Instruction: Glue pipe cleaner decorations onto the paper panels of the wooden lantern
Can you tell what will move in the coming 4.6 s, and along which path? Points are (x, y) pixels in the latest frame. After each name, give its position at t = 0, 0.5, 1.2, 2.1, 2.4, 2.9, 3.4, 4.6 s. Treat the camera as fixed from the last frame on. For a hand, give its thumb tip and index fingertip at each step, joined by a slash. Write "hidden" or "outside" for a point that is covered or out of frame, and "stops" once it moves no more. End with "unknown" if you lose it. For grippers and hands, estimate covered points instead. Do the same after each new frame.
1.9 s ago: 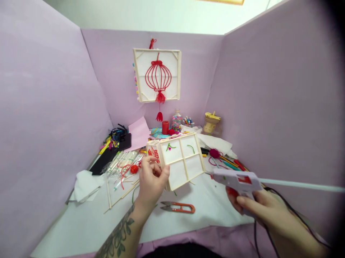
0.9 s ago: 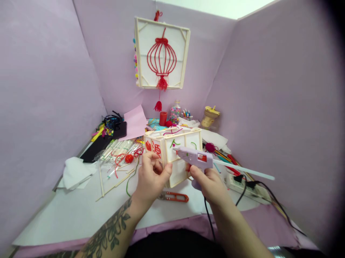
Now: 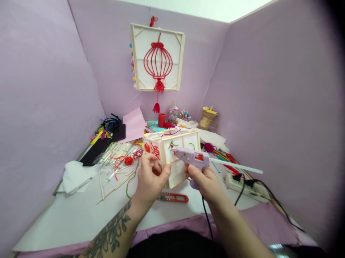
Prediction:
lilac hot glue gun: (195, 159) (195, 159) (195, 159) (224, 213) (200, 166) (195, 162) stops
right hand: (187, 165)/(180, 164) (187, 165)/(181, 165) (187, 165)/(181, 165) (201, 210)/(205, 196) (190, 174)/(183, 171) (186, 167)/(180, 162) (185, 166)/(180, 164) (188, 165)/(184, 170)

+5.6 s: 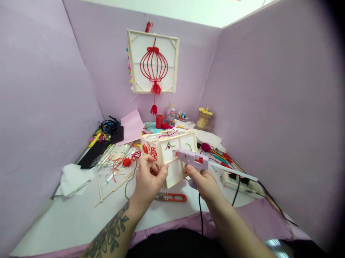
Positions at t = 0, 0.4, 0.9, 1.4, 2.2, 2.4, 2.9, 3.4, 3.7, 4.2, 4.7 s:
lilac hot glue gun: (194, 161) (193, 162) (192, 164) (190, 167) (188, 168) (195, 165) (211, 194) (193, 186) stops
green pipe cleaner piece: (189, 145) (189, 145) (189, 145) (189, 145) (189, 145) (189, 145) (189, 145) (189, 145) (186, 138) (177, 146) (164, 151)
left hand: (164, 165)/(154, 161) (165, 166)/(154, 162) (164, 166)/(154, 161) (164, 165)/(154, 161) (165, 165)/(154, 161) (164, 165)/(154, 161) (160, 158)/(149, 156) (159, 156)/(147, 155) (160, 159)/(147, 157) (162, 161)/(150, 158) (164, 163)/(152, 160)
right hand: (186, 165)/(182, 164) (184, 166)/(180, 163) (183, 169)/(179, 164) (182, 172)/(179, 171) (179, 174)/(176, 174) (186, 170)/(180, 172) (211, 203)/(201, 184) (205, 162)/(202, 162) (188, 139)/(187, 138) (182, 143)/(181, 145) (172, 147)/(170, 150)

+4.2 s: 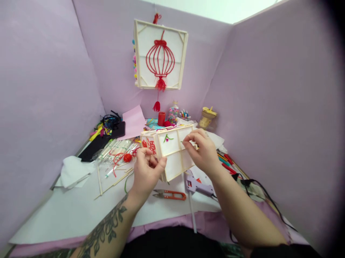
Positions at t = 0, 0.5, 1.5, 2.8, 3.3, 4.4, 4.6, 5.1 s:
green pipe cleaner piece: (183, 143) (172, 147) (173, 148) (173, 145) (173, 146) (178, 147) (176, 146) (175, 145)
right hand: (185, 141)/(184, 143) (175, 145)/(173, 148) (175, 169)/(175, 165) (182, 165)/(176, 158) (183, 166)/(178, 161) (184, 149)/(185, 146) (181, 148)/(182, 146) (180, 144)/(180, 146)

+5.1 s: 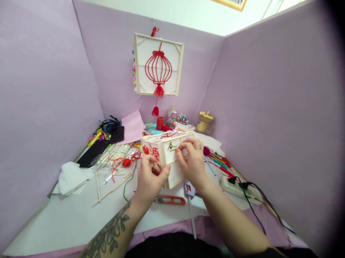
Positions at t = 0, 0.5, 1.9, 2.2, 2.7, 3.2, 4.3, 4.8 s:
right hand: (179, 149)/(179, 150) (183, 153)/(182, 150) (179, 148)/(179, 150) (177, 149)/(177, 152) (178, 150)/(178, 152) (177, 151)/(176, 153) (180, 157)/(173, 157) (178, 157)/(172, 159)

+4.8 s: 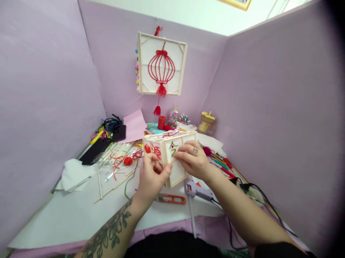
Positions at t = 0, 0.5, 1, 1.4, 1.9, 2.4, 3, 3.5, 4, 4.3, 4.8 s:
left hand: (169, 164)/(157, 161) (169, 164)/(157, 161) (169, 164)/(158, 161) (169, 164)/(157, 161) (169, 164)/(157, 161) (169, 165)/(157, 161) (169, 165)/(157, 162) (168, 165)/(157, 161) (160, 158)/(147, 155) (162, 159)/(148, 156) (166, 162)/(153, 158)
right hand: (180, 156)/(174, 158) (184, 164)/(178, 162) (182, 170)/(178, 168) (180, 178)/(179, 174) (184, 175)/(182, 166) (188, 168)/(186, 156) (179, 170)/(172, 155) (190, 168)/(183, 152) unknown

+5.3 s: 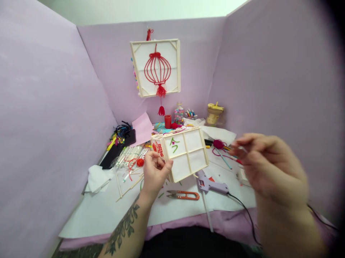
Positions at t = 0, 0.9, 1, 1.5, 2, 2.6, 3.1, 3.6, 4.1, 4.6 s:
right hand: (245, 151)/(251, 155) (244, 167)/(249, 170) (241, 167)/(246, 169) (232, 168)/(234, 168) (235, 171)/(234, 170) (228, 176)/(232, 173) (222, 177)/(227, 173) (216, 179)/(220, 173) (216, 174)/(218, 171) (215, 179)/(221, 176)

